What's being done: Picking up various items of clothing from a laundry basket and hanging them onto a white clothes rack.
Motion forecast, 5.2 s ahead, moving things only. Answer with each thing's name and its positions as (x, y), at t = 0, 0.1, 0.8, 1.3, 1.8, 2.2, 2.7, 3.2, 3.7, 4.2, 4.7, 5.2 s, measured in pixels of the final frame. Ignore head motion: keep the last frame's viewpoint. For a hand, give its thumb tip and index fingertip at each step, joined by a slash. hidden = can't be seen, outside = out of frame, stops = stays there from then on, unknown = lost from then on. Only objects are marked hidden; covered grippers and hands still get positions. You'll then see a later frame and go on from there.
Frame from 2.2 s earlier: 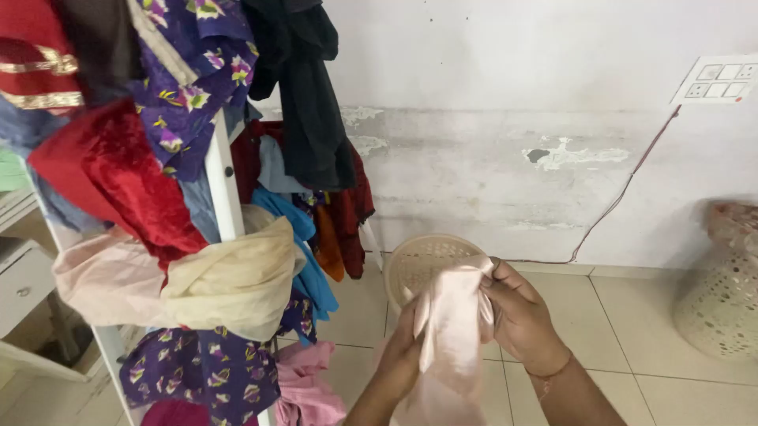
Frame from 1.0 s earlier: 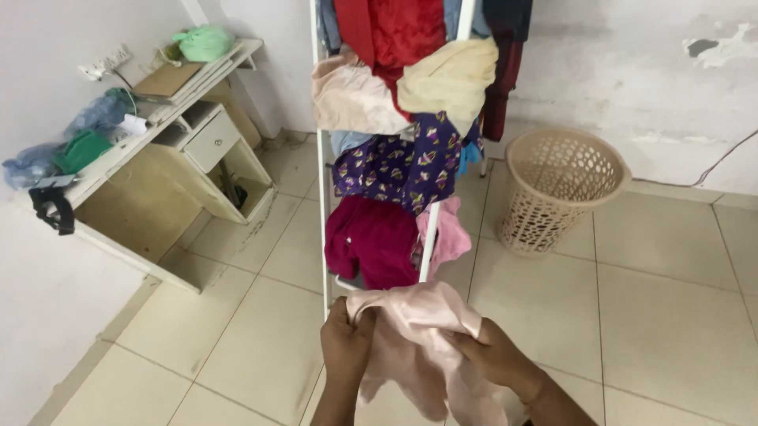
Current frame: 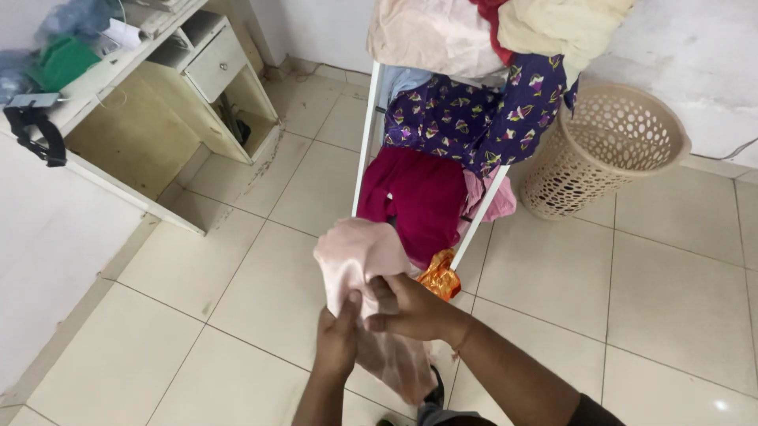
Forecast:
pale pink satin garment: (370, 290) (355, 276) (273, 339) (290, 330) (347, 350) (388, 320) (433, 226) (422, 219) (416, 228) (413, 230) (400, 234) (396, 245)
left hand: (354, 295)/(367, 285) (331, 280)/(346, 274) (226, 344)/(241, 314) unknown
right hand: (366, 321)/(367, 279) (356, 325)/(350, 268) (238, 359)/(249, 328) (238, 375)/(268, 326) (334, 302)/(338, 296) (383, 257)/(389, 250) (420, 175)/(436, 173) (398, 201)/(411, 186) (414, 204)/(416, 184) (399, 220)/(410, 196) (391, 234)/(406, 216) (380, 233)/(395, 214)

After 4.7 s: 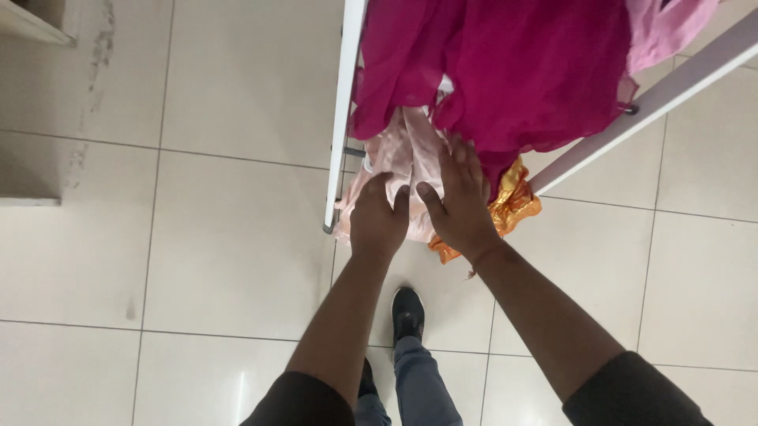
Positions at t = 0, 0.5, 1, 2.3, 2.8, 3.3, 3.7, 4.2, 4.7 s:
pale pink satin garment: (405, 160) (400, 177) stops
small purple floral cloth: hidden hidden hidden hidden (553, 32) (553, 32) (553, 32) (553, 32) outside
left hand: (403, 187)/(382, 168) (383, 288)/(373, 272) outside outside outside outside outside outside outside
right hand: (423, 189)/(446, 145) (519, 290)/(544, 215) outside unknown

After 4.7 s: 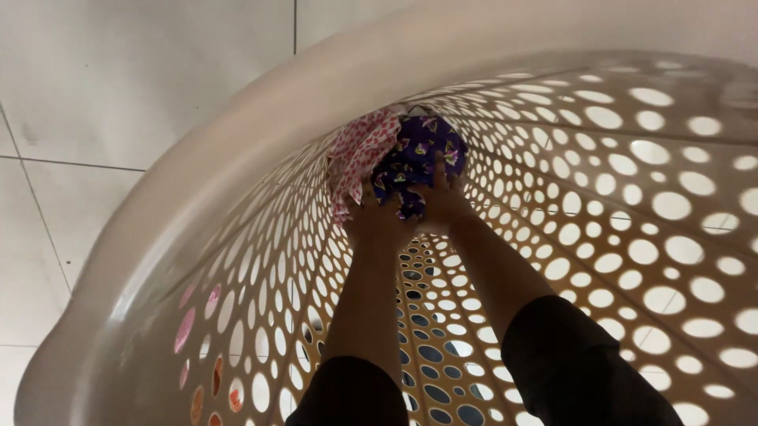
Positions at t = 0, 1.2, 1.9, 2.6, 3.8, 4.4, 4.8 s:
small purple floral cloth: (417, 160) (393, 238) (384, 332) hidden hidden hidden hidden
left hand: (418, 218)/(397, 190) (389, 270)/(364, 221) (237, 401)/(246, 365) unknown
right hand: (413, 233)/(408, 188) (400, 246)/(404, 239) unknown

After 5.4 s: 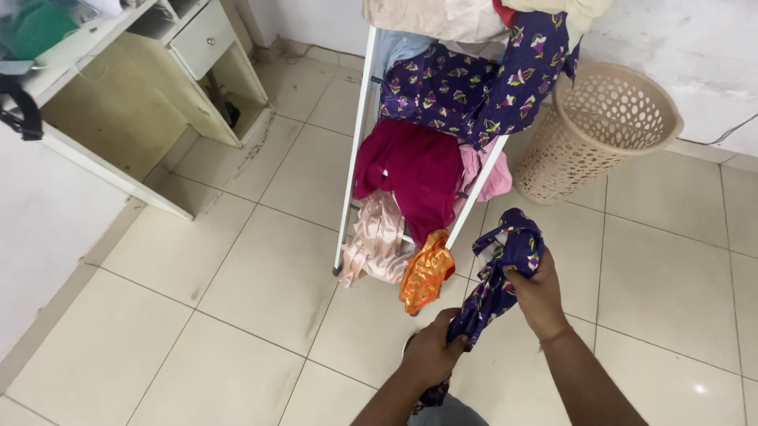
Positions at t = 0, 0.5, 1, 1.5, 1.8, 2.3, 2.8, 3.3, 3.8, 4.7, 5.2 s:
small purple floral cloth: (495, 278) (472, 210) (488, 225) (488, 234) (482, 237) (476, 234) (473, 214) (451, 229) (451, 229) hidden hidden
left hand: (466, 340)/(460, 315) (469, 257)/(452, 223) (467, 236)/(469, 211) (472, 232)/(470, 229) (473, 232)/(472, 234) (476, 231)/(467, 230) (467, 210)/(463, 200) (530, 193)/(522, 178) (673, 190)/(667, 196) (644, 89)/(638, 98) (660, 73)/(646, 78)
right hand: (505, 270)/(517, 241) (465, 198)/(463, 179) (487, 175)/(490, 173) (493, 188)/(498, 188) (479, 188)/(491, 186) (463, 204)/(479, 192) (482, 211)/(493, 198) (559, 201)/(570, 183) (738, 212)/(748, 190) (731, 71)/(736, 60) (711, 59)/(711, 51)

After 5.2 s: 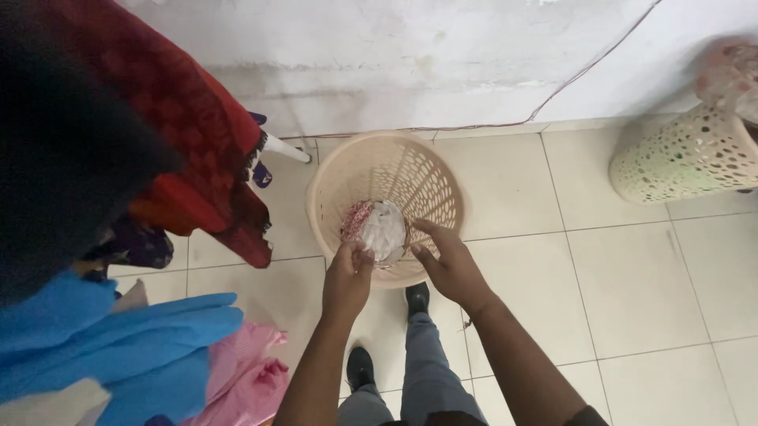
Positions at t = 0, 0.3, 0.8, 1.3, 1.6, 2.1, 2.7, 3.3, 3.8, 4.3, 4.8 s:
white garment: (384, 231) (384, 231) (384, 231) (384, 231) (384, 231) (388, 183) (384, 201) (403, 192) (416, 144) (466, 130) (489, 183)
left hand: (371, 251)/(363, 246) (382, 213)/(371, 212) (374, 193)/(358, 196) (366, 189)/(355, 195) (374, 187)/(362, 191) (380, 185)/(372, 191) (383, 192)/(371, 197) (382, 179)/(374, 177) (448, 103)/(441, 102) (555, 26)/(531, 26) (564, 124)/(521, 91)
right hand: (415, 245)/(416, 222) (412, 206)/(413, 186) (392, 195)/(393, 181) (389, 187)/(389, 171) (386, 192)/(385, 174) (391, 197)/(390, 182) (393, 182)/(394, 180) (424, 160)/(423, 147) (453, 149)/(454, 125) (483, 156)/(486, 107) (612, 120)/(584, 82)

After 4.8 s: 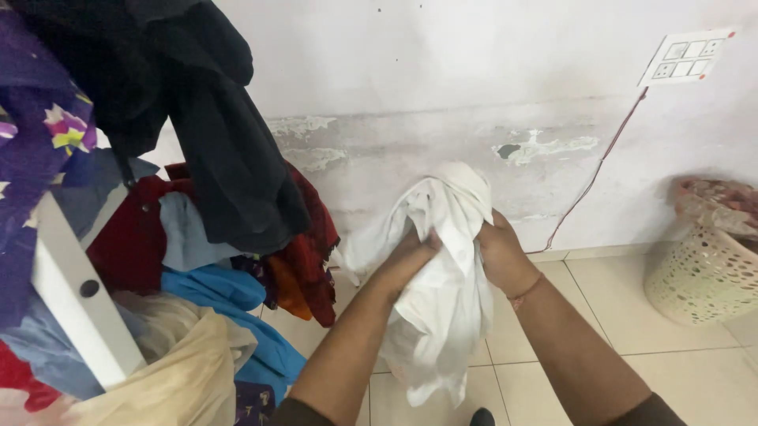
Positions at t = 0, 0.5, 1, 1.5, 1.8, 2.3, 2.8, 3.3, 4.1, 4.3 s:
white garment: (438, 272) (461, 282) outside outside outside outside outside outside outside outside
left hand: (436, 220)/(429, 206) (468, 260)/(437, 216) outside/(495, 402) outside outside outside outside outside outside outside
right hand: (467, 217)/(450, 198) (463, 352)/(454, 274) outside/(520, 393) outside outside outside outside outside outside outside

